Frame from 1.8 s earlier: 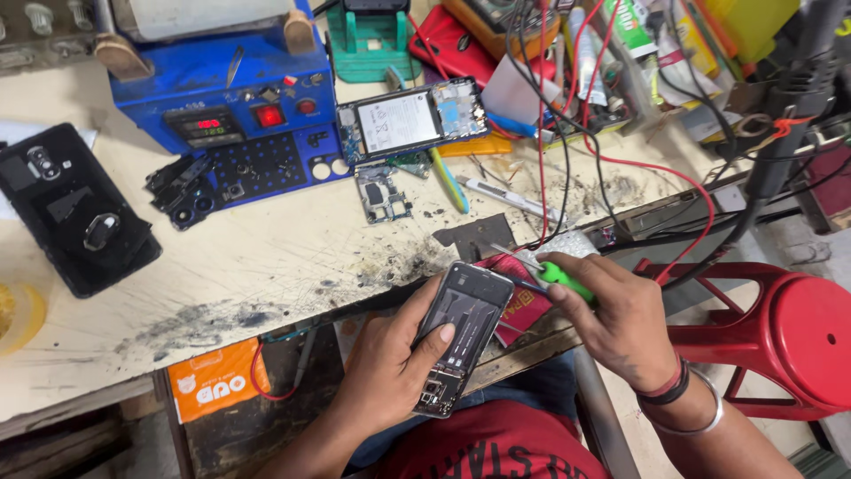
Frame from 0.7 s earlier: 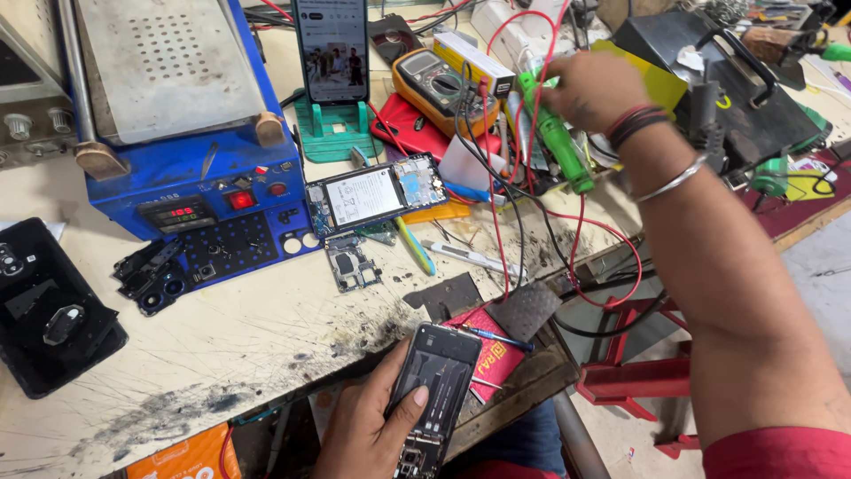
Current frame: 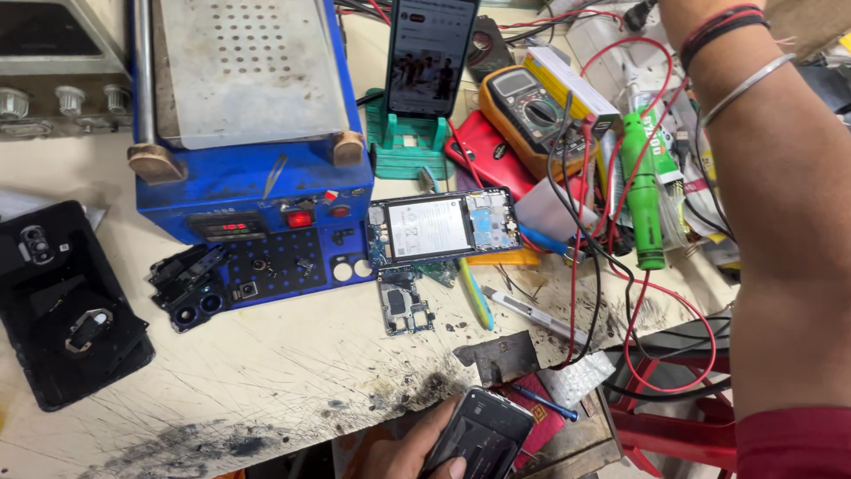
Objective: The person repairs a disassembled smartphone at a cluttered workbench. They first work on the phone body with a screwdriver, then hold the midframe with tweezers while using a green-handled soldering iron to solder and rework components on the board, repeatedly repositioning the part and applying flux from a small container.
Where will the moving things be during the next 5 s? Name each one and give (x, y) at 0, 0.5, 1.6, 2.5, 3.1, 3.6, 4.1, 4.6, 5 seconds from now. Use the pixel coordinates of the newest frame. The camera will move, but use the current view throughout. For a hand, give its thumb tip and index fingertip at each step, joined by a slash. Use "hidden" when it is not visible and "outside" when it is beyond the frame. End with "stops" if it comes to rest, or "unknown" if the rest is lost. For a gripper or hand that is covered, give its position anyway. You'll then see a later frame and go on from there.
opened smartphone body: (479, 439) (476, 454) outside (676, 162) (748, 217) stops
left hand: (460, 454)/(460, 390) (455, 471)/(451, 401) outside outside outside outside outside outside outside
right hand: (664, 31)/(666, 20) outside outside (708, 194)/(726, 177) (805, 387)/(827, 375) outside outside outside outside

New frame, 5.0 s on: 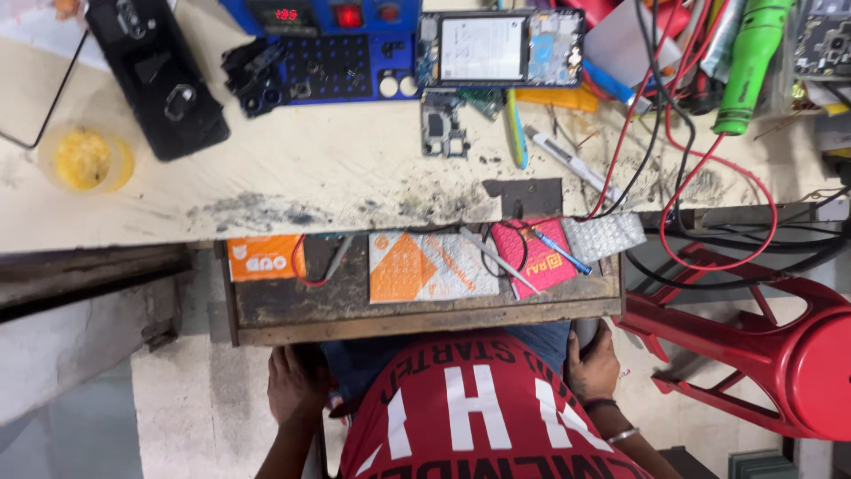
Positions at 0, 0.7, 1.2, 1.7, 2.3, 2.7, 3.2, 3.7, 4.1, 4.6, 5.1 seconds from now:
teal L-shaped circuit board: hidden hidden hidden (338, 256) (380, 156) (378, 149) (388, 166) (379, 169) (379, 169) (386, 168) (400, 164)
left hand: (326, 348)/(284, 316) (358, 257)/(348, 240) (332, 269)/(341, 260) (365, 290)/(362, 290) (398, 203)/(408, 186) (394, 192)/(393, 172) (395, 211)/(380, 143) (374, 211)/(357, 152) (373, 209)/(349, 141) (409, 209)/(369, 150) (423, 210)/(384, 144)
right hand: (567, 320)/(600, 305) (526, 325)/(525, 322) (511, 302)/(511, 297) (520, 275)/(523, 270) (520, 236)/(522, 230) (648, 220)/(651, 215) (831, 200)/(823, 199) outside outside outside (524, 222)/(532, 207)

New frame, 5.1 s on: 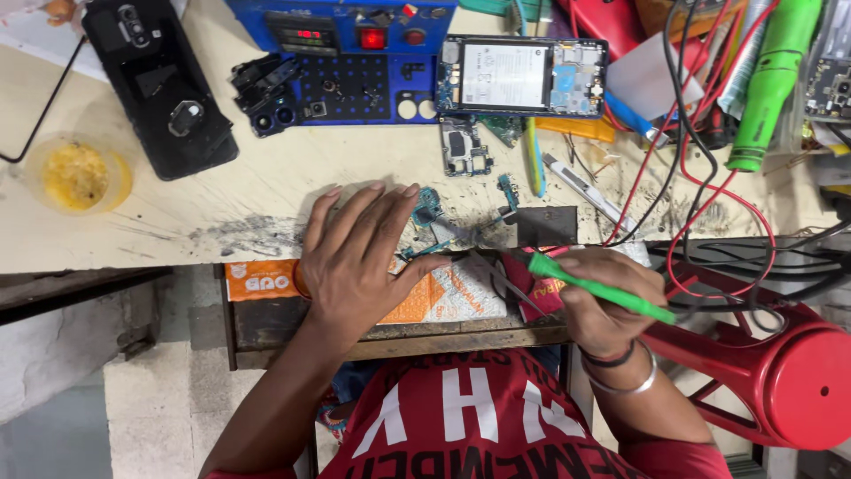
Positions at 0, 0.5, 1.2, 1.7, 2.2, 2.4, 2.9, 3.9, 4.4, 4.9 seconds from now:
teal L-shaped circuit board: (428, 213) (423, 237) (377, 221) (377, 210) (373, 201) (372, 199) (366, 207) (372, 249) (371, 256) (372, 236)
green-handled soldering iron: (578, 281) (579, 263) (574, 251) (514, 229) (500, 216) (496, 214) (488, 223) (487, 260) (484, 263) (487, 248)
left hand: (452, 262)/(412, 192) (440, 283)/(401, 225) (423, 262)/(357, 207) (418, 256)/(352, 193) (385, 244)/(363, 233) (385, 240)/(363, 233) (370, 239)/(358, 236) (365, 275)/(362, 274) (363, 283)/(359, 287) (366, 263)/(362, 269)
right hand: (565, 283)/(570, 264) (579, 261)/(588, 249) (559, 248)/(558, 231) (494, 225)/(503, 216) (477, 207)/(492, 210) (473, 208)/(487, 208) (469, 216)/(480, 216) (467, 253)/(477, 259) (465, 257)/(473, 262) (469, 237)/(477, 240)

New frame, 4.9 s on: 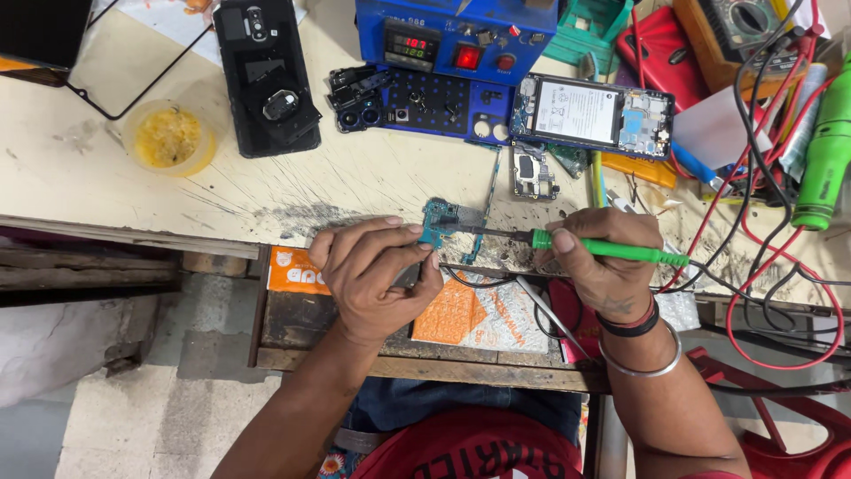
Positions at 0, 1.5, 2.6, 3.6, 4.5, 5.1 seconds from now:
green-handled soldering iron: (578, 245) (581, 239) (580, 235) (587, 239) (596, 246) (597, 245)

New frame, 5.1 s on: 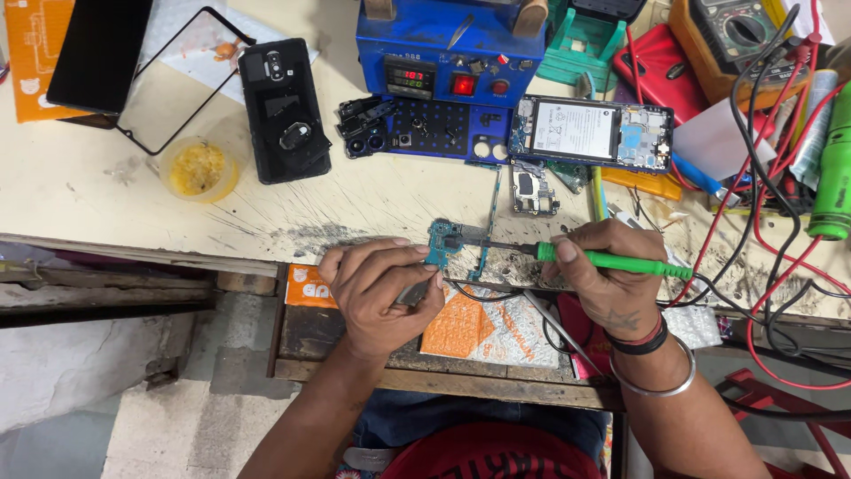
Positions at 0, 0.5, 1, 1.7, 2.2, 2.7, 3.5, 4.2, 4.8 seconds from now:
teal L-shaped circuit board: (447, 239) (448, 239) (463, 248) stops
green-handled soldering iron: (585, 258) (582, 259) (594, 258) (614, 259) (617, 259) (612, 260) (595, 259) (585, 257) (596, 261)
silver metal tweezers: (561, 331) (561, 331) (561, 331) (587, 376) (458, 374) (462, 358) (383, 259) (383, 273) (391, 275)
left hand: (434, 271)/(429, 275) (435, 270)/(431, 276) (466, 317)/(459, 316) (564, 363)/(573, 344) (470, 382)/(459, 375) (474, 348)/(478, 341) (427, 244)/(421, 241) (428, 246)/(422, 246) (433, 255)/(428, 251)
right hand: (562, 243)/(568, 255) (563, 243)/(571, 256) (575, 240)/(580, 255) (597, 242)/(602, 257) (602, 245)/(607, 260) (597, 244)/(601, 258) (576, 243)/(578, 254) (566, 241)/(572, 251) (574, 243)/(578, 258)

